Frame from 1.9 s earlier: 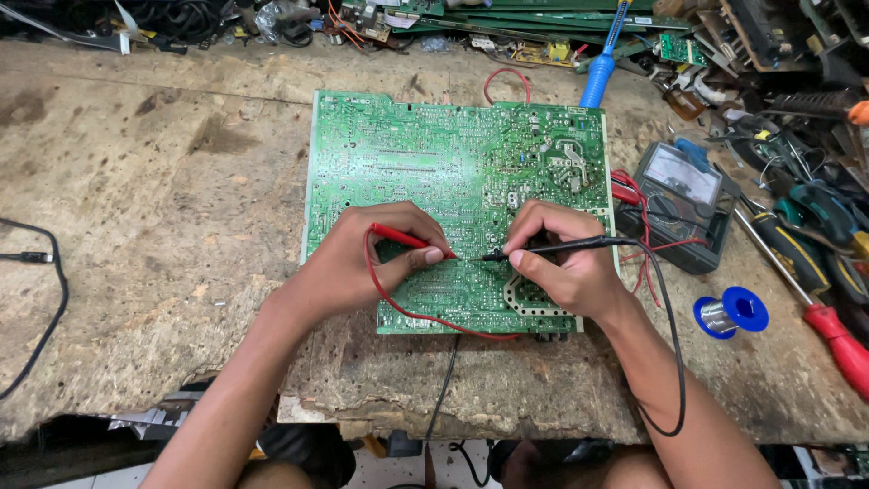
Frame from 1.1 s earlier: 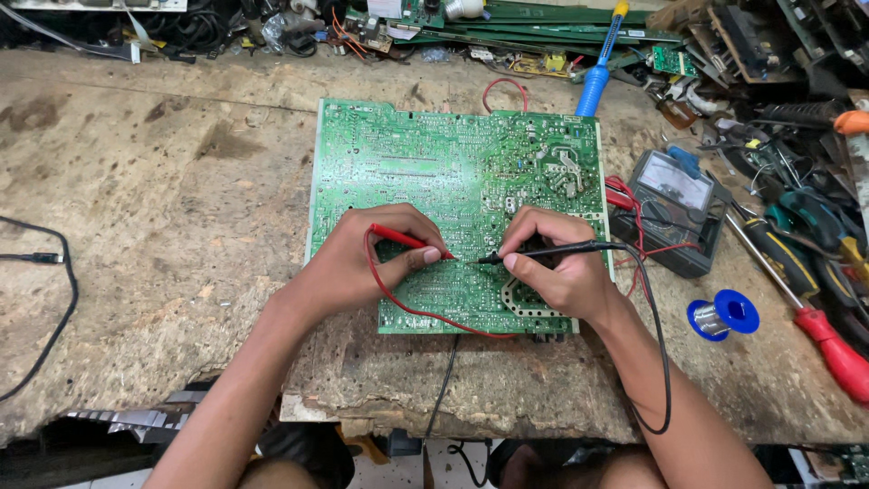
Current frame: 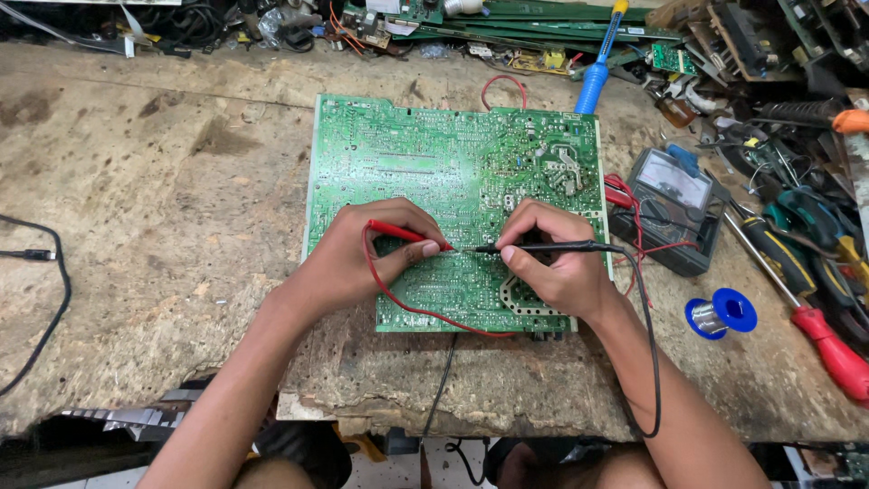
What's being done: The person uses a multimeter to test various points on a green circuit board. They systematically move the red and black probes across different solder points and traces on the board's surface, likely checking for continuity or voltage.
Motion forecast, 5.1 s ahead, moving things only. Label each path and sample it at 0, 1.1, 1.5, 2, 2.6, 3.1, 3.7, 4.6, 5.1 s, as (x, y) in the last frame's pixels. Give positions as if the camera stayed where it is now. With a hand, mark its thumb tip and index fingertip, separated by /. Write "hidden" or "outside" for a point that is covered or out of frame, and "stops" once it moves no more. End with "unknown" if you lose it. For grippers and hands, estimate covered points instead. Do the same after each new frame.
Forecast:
red multimeter probe: (407, 235) (405, 230) (403, 228) (403, 227) (403, 226) (403, 227) (397, 225) (388, 223) (387, 221)
black multimeter probe: (536, 247) (535, 244) (532, 240) (533, 241) (537, 239) (528, 239) (524, 238) (516, 233) (513, 247)
left hand: (439, 249)/(444, 246) (437, 242)/(441, 238) (435, 237)/(442, 231) (435, 236)/(442, 230) (432, 236)/(441, 229) (430, 234)/(437, 231) (427, 229)/(433, 227) (417, 229)/(424, 226) (418, 227)/(425, 224)
right hand: (498, 245)/(501, 248) (497, 239)/(497, 241) (499, 233)/(496, 233) (497, 234)/(497, 235) (503, 230)/(503, 234) (495, 234)/(493, 232) (493, 234)/(488, 229) (489, 230)/(485, 224) (489, 239)/(477, 232)

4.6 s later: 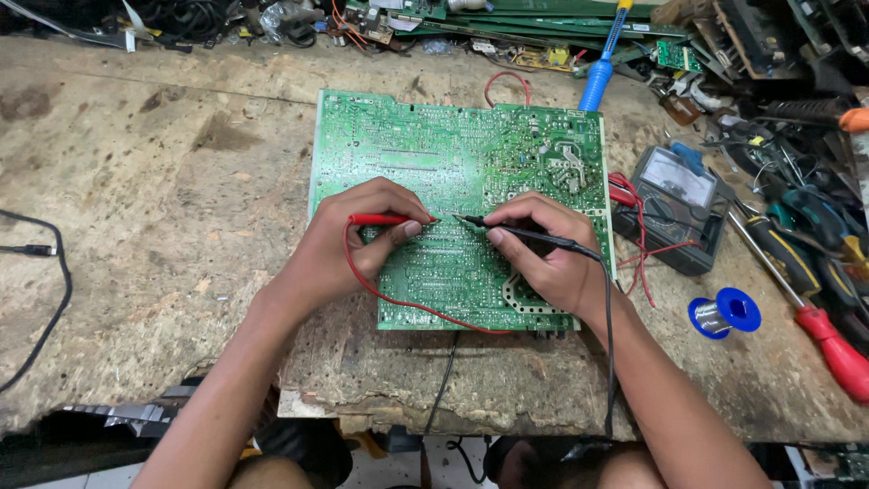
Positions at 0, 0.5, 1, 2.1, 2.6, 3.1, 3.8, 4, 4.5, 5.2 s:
black multimeter probe: (520, 231) (518, 245) (518, 245) (514, 269) (514, 266) (512, 267) (511, 266) (511, 266) (514, 265) (520, 266)
left hand: (421, 226)/(428, 223) (422, 225)/(428, 222) (419, 224)/(426, 222) (416, 249)/(420, 245) stops
right hand: (493, 228)/(488, 222) (493, 237)/(481, 230) (493, 237)/(481, 230) (484, 259)/(473, 261) (489, 260)/(477, 262) (486, 263)/(475, 264) (485, 259)/(474, 261) (485, 259)/(474, 260) (487, 257)/(479, 260) (489, 261)/(484, 265)

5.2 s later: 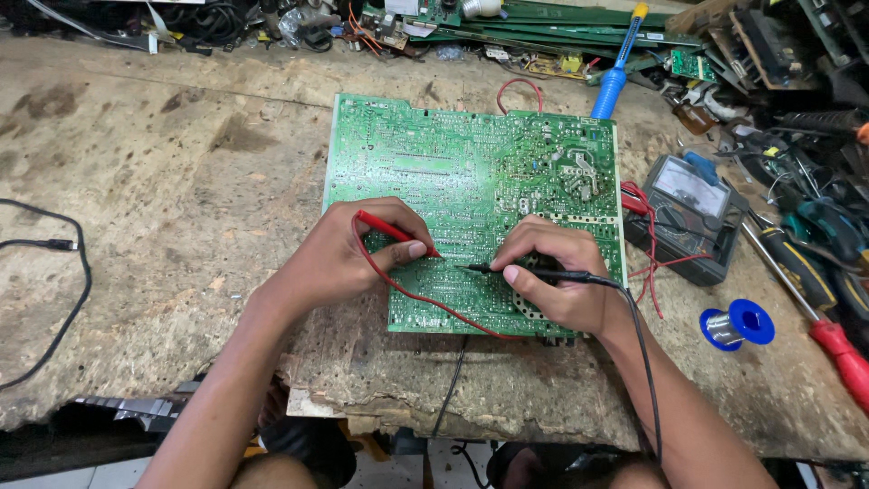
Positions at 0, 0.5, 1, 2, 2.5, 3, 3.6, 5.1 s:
red multimeter probe: (396, 234) (397, 233) (396, 229) (386, 206) stops
black multimeter probe: (532, 272) (530, 269) (529, 266) (522, 251) (500, 246) stops
left hand: (428, 250)/(431, 246) (428, 250)/(431, 248) (427, 244)/(430, 240) (414, 209)/(418, 205) (413, 208)/(416, 204) (413, 212)/(416, 208) (414, 211)/(418, 208) (418, 208)/(421, 206)
right hand: (501, 265)/(496, 269) (505, 261)/(497, 266) (504, 255)/(495, 258) (496, 246)/(482, 235) (493, 254)/(470, 224) (493, 251)/(468, 224) stops

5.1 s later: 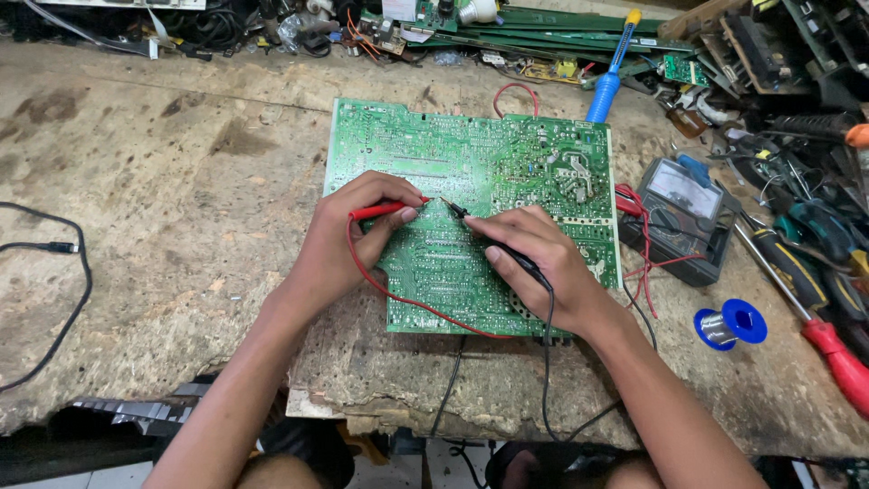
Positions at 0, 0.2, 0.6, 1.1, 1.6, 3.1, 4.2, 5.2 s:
red multimeter probe: (388, 208) (388, 206) (390, 205) (391, 206) (393, 208) (404, 208) (403, 209) (413, 211)
black multimeter probe: (497, 242) (497, 241) (495, 241) (493, 242) (501, 242) (505, 239) (512, 241) (527, 233)
left hand: (416, 209)/(420, 208) (416, 208)/(420, 205) (417, 206)/(420, 205) (418, 206)/(424, 203) (419, 208)/(426, 207) (430, 208)/(434, 207) (427, 208)/(434, 208) (436, 213)/(446, 211)
right hand: (492, 247)/(468, 219) (491, 248)/(467, 220) (490, 249)/(466, 222) (489, 248)/(467, 219) (488, 249)/(468, 222) (490, 241)/(470, 220) (497, 242)/(482, 226) (516, 228)/(497, 216)

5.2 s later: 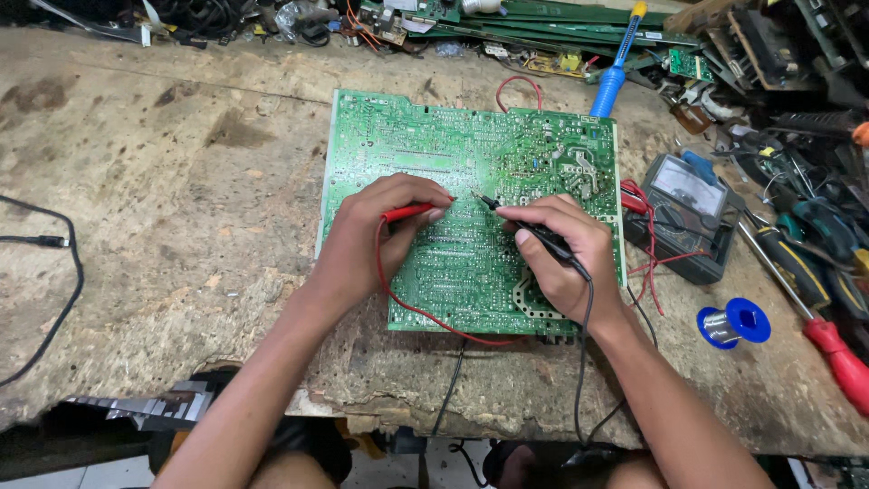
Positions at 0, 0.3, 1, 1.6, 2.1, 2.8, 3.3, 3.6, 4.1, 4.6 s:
black multimeter probe: (532, 231) (530, 234) (524, 234) (522, 237) (520, 235) (518, 234) (514, 235) stops
left hand: (439, 209)/(450, 207) (441, 209)/(452, 207) (440, 213)/(452, 209) (441, 212)/(450, 209) (437, 206)/(442, 204) (436, 206)/(444, 203) (434, 203)/(439, 203) stops
right hand: (521, 225)/(502, 213) (520, 229)/(500, 218) (513, 230)/(494, 217) (511, 232)/(493, 219) (505, 233)/(486, 215) (502, 233)/(484, 214) stops

